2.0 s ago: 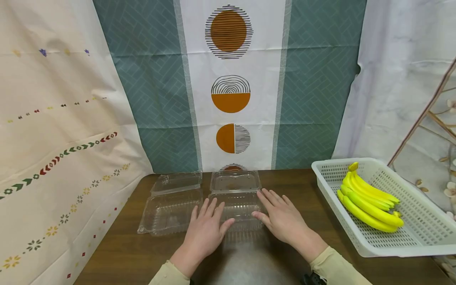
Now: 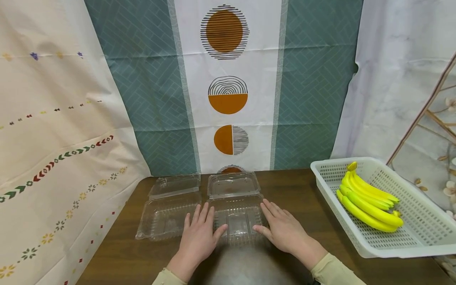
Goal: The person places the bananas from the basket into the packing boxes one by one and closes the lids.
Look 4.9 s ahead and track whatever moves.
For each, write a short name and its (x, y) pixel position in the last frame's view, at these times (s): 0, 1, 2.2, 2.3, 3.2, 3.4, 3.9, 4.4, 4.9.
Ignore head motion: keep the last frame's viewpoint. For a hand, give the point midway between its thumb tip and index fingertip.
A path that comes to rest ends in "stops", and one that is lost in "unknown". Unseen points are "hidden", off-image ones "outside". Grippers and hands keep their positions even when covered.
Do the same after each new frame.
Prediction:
clear plastic clamshell box: (235, 204) (239, 206) (251, 205) (252, 205) (262, 203) (264, 203) (267, 202) (270, 201) (271, 201)
left hand: (218, 217) (221, 216) (233, 214) (235, 214) (244, 212) (245, 212) unknown
right hand: (256, 217) (260, 216) (272, 216) (274, 216) (283, 214) (285, 214) (289, 213) (292, 212) (293, 211)

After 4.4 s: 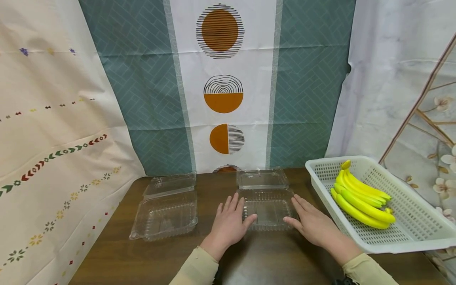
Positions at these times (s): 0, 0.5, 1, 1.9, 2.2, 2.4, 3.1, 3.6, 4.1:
right hand: (287, 210) (289, 209) (289, 209) (290, 207) (293, 201) (298, 196) (327, 182) (340, 180) (348, 183)

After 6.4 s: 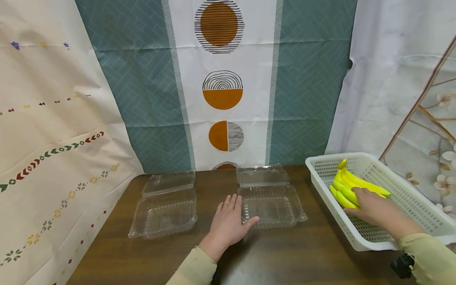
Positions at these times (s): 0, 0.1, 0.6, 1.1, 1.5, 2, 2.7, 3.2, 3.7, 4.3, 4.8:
bunch of yellow bananas: (356, 204) (356, 205) (356, 204) (356, 202) (356, 201) (356, 196) (354, 189) (350, 185) (344, 183) (332, 183) (315, 183)
right hand: (349, 201) (349, 202) (349, 201) (350, 200) (351, 199) (351, 195) (347, 189) (344, 184) (337, 184) (324, 183) (308, 183)

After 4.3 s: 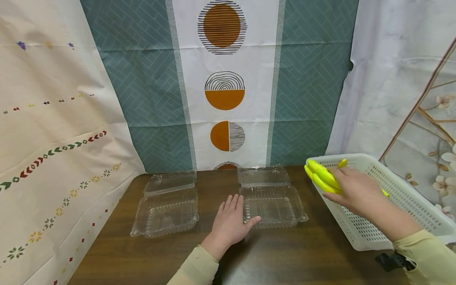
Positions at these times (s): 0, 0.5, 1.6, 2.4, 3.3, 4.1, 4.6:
bunch of yellow bananas: (333, 183) (317, 182) (283, 190) (272, 196) (269, 202) stops
right hand: (325, 183) (309, 183) (277, 192) (267, 200) (262, 206) stops

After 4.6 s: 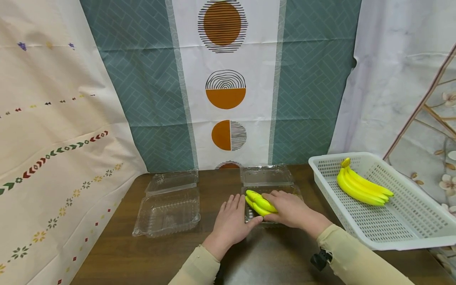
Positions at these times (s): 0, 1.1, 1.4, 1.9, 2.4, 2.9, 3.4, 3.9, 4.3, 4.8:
right hand: (262, 209) (265, 205) (265, 205) (273, 199) (282, 192) (285, 186) (283, 182) stops

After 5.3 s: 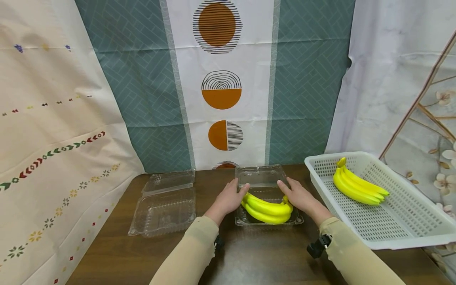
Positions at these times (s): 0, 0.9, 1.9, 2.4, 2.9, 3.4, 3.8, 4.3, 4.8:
left hand: (241, 182) (241, 181) (239, 179) (238, 176) stops
right hand: (281, 181) (282, 180) (284, 173) (286, 168) (288, 166) (289, 166) (291, 167) (293, 171) (295, 176)

